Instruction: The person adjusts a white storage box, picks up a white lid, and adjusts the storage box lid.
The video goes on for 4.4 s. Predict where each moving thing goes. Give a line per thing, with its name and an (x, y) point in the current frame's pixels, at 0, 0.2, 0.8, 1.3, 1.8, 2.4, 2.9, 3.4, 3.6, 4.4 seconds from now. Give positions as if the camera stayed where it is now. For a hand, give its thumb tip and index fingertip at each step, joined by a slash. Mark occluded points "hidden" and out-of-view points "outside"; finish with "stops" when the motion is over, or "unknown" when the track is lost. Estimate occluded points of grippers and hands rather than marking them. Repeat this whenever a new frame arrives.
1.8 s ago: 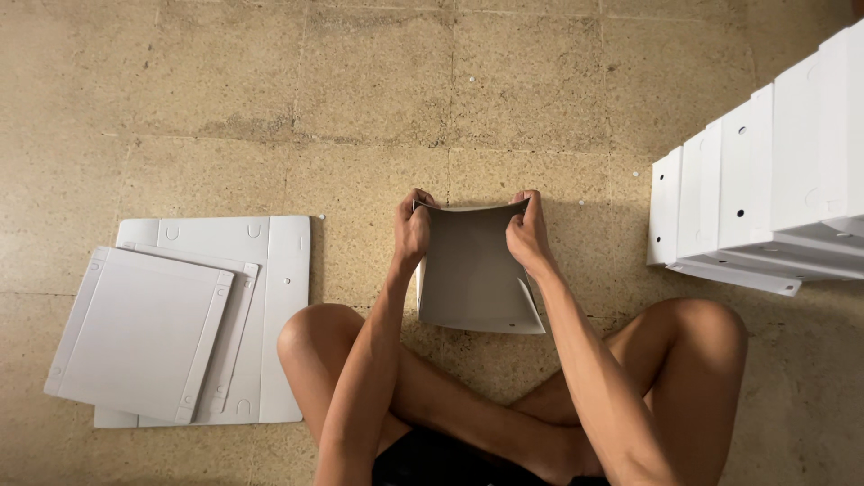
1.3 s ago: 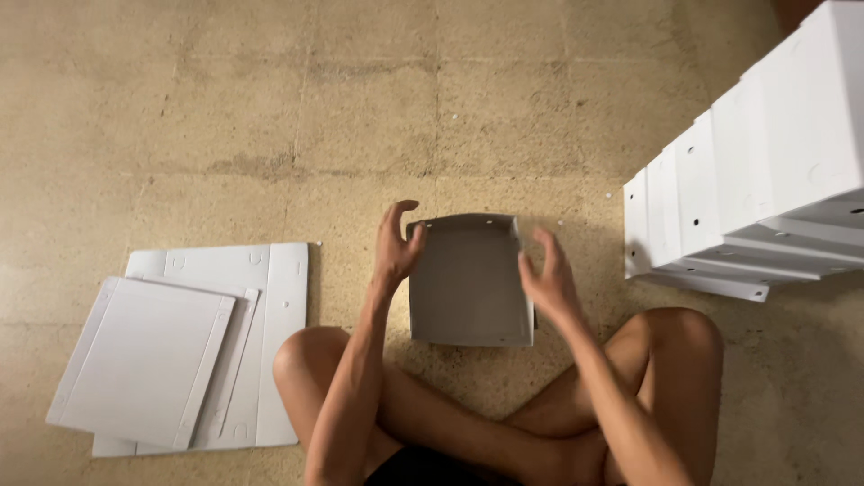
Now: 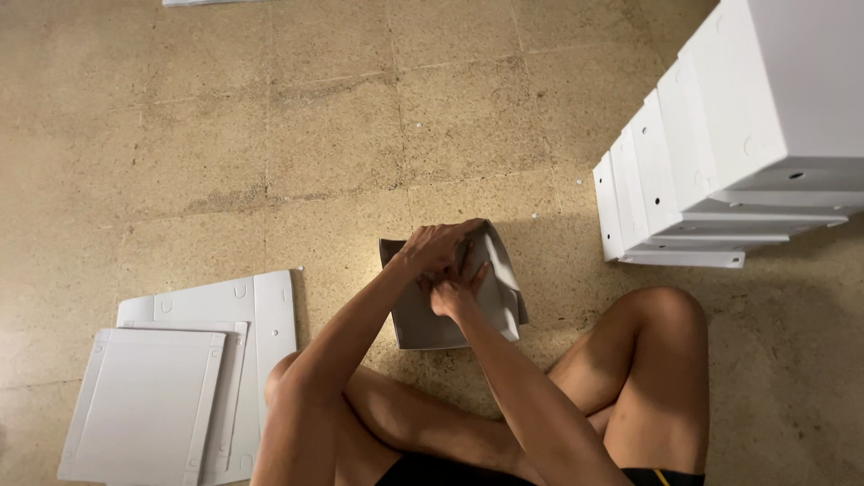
white open storage box: (452, 290) (449, 286) (448, 281) (452, 266) (474, 255) (468, 252) (455, 273) (440, 266) (437, 263) (446, 247)
left hand: (460, 244)/(478, 223) (453, 227)/(470, 216) (396, 258)/(395, 229) (396, 286)/(377, 263) (459, 207)/(456, 179) (482, 192)/(492, 188) (511, 234)/(510, 229) (503, 330)/(482, 294) (475, 322)/(465, 324) (506, 303)/(493, 286)
right hand: (437, 293)/(436, 291) (437, 296)/(441, 295) (482, 238)/(487, 227) (524, 235)/(541, 215) (530, 237)/(540, 217) (524, 237)/(523, 216) (517, 232)/(513, 223) (511, 259)/(505, 256) (515, 262)/(506, 257) (500, 286)/(501, 283)

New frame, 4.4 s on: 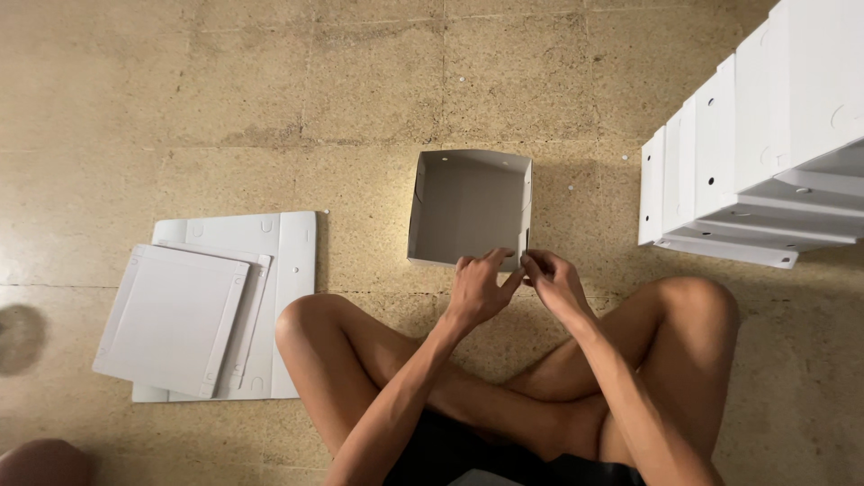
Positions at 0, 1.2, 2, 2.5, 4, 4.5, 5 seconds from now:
white open storage box: (471, 209) (466, 195) (466, 191) (461, 191) (464, 193) stops
left hand: (524, 275)/(514, 256) (518, 244)/(516, 240) (515, 238)/(515, 236) (514, 232)/(516, 227) (511, 235)/(513, 230) (511, 236)/(516, 239) (516, 243)/(519, 246)
right hand: (521, 256)/(522, 253) (525, 225)/(521, 239) (518, 221)/(518, 234) (516, 225)/(516, 239) (517, 228)/(515, 239) (522, 234)/(515, 247) (514, 241)/(518, 233)

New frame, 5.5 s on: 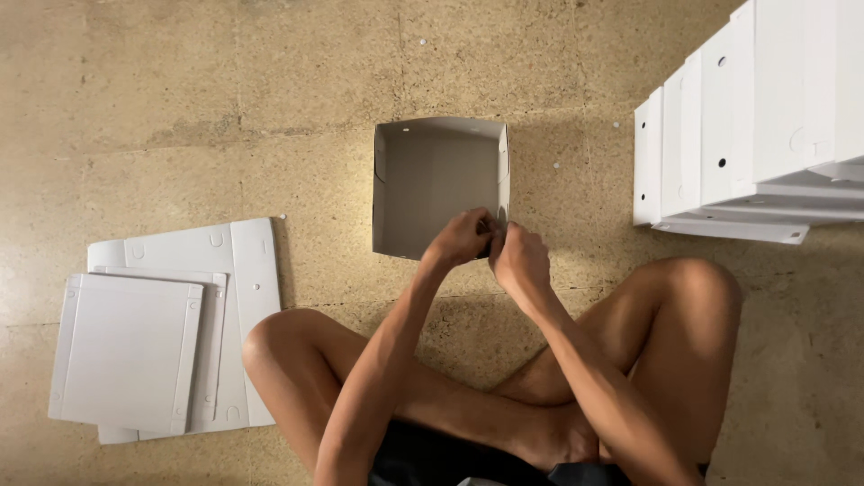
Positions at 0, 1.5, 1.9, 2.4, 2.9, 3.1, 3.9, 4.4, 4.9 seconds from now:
white open storage box: (440, 188) (434, 202) (434, 203) (445, 205) (441, 204) (441, 205) (432, 203) (432, 215) (433, 213)
left hand: (496, 233)/(497, 230) (384, 269)/(356, 213) (384, 265)/(358, 213) (377, 177)/(362, 144) (372, 179)/(380, 157) (373, 175)/(378, 157) (382, 228)/(357, 193) (438, 285)/(413, 242) (434, 271)/(413, 231)
right hand: (492, 239)/(503, 243) (505, 233)/(515, 226) (503, 236)/(517, 226) (481, 141)/(491, 146) (482, 147)/(468, 133) (478, 144)/(467, 128) (484, 200)/(500, 173) (461, 279)/(475, 215) (460, 265)/(472, 205)

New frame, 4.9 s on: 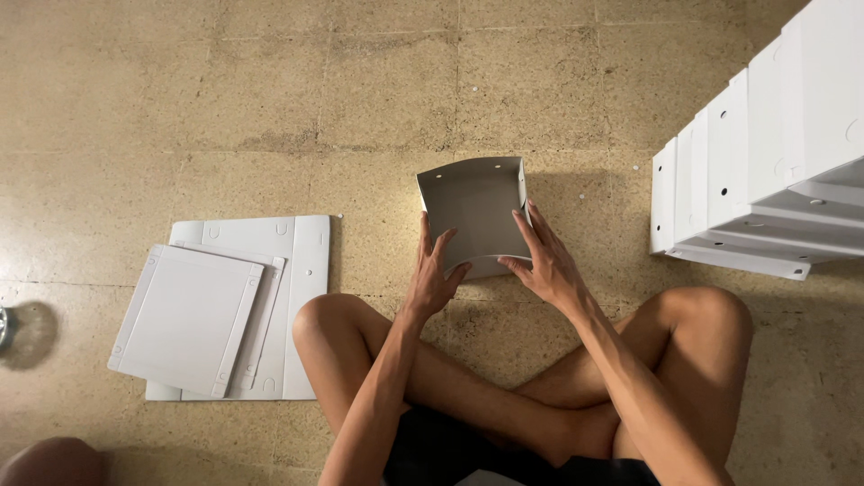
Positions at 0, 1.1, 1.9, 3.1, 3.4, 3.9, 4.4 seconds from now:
white cardboard box lid: (186, 320) (186, 320) (186, 320) (185, 315) (183, 315) (175, 314) (166, 310)
left hand: (472, 266)/(458, 229) (438, 195)/(421, 155) (237, 317)/(204, 305) (193, 361)/(164, 388) (192, 361)/(163, 388) stops
right hand: (496, 259)/(512, 210) (516, 176)/(532, 144) (602, 297)/(624, 266) (234, 293)/(245, 266) (233, 292)/(243, 269) (222, 284)/(221, 267) (209, 270)/(218, 272)

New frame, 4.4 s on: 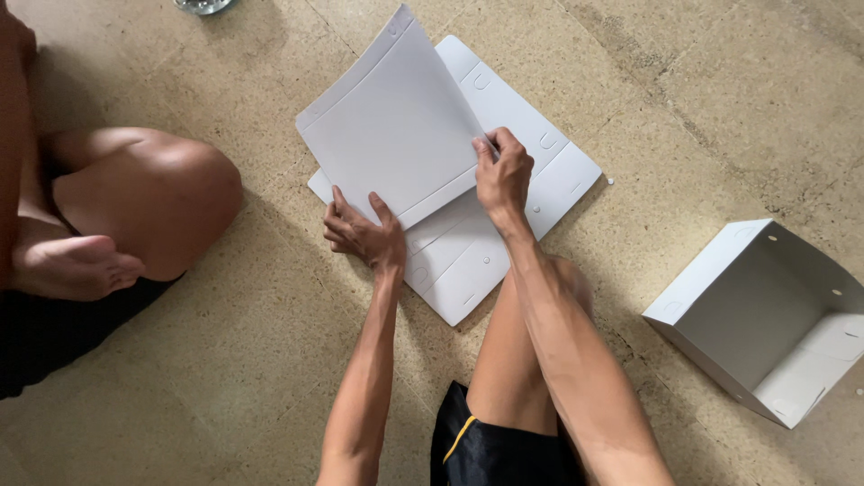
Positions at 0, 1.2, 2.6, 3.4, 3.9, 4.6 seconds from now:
white open storage box: (761, 321) outside outside stops
white cardboard box lid: (393, 127) (860, 362) (740, 397) (742, 399) (769, 409) (757, 400)
left hand: (372, 198)/(336, 189) (787, 381)/(777, 334) (678, 344)/(676, 333) (728, 386)/(729, 330) (763, 403)/(768, 341) (753, 397)/(756, 327)
right hand: (479, 136)/(480, 143) (758, 436)/(770, 409) (796, 429)/(809, 447) (788, 422)/(797, 437) (816, 441)/(842, 431) (800, 394)/(836, 380)

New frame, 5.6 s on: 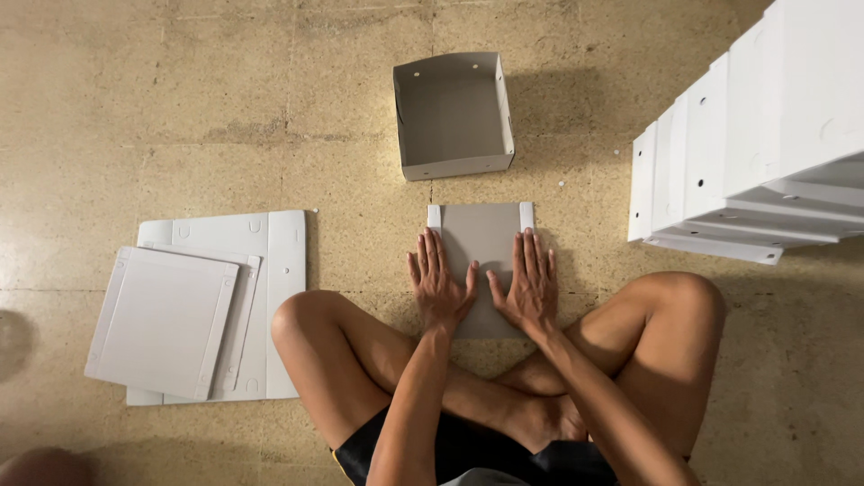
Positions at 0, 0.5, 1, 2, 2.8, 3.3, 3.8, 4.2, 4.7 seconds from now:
left hand: (479, 264)/(437, 233) (423, 258)/(422, 242) (434, 231)/(416, 198) (429, 222)/(438, 208) (453, 264)/(457, 231) (472, 266)/(481, 230) (477, 262)/(482, 232) (480, 263)/(485, 233) (422, 243)/(428, 229)
right hand: (489, 275)/(517, 237) (536, 256)/(538, 239) (539, 252)/(542, 229) (516, 217)/(518, 209) (520, 244)/(507, 221) (491, 255)/(494, 222) (483, 255)/(486, 228) (489, 258)/(487, 229) (560, 260)/(588, 234)

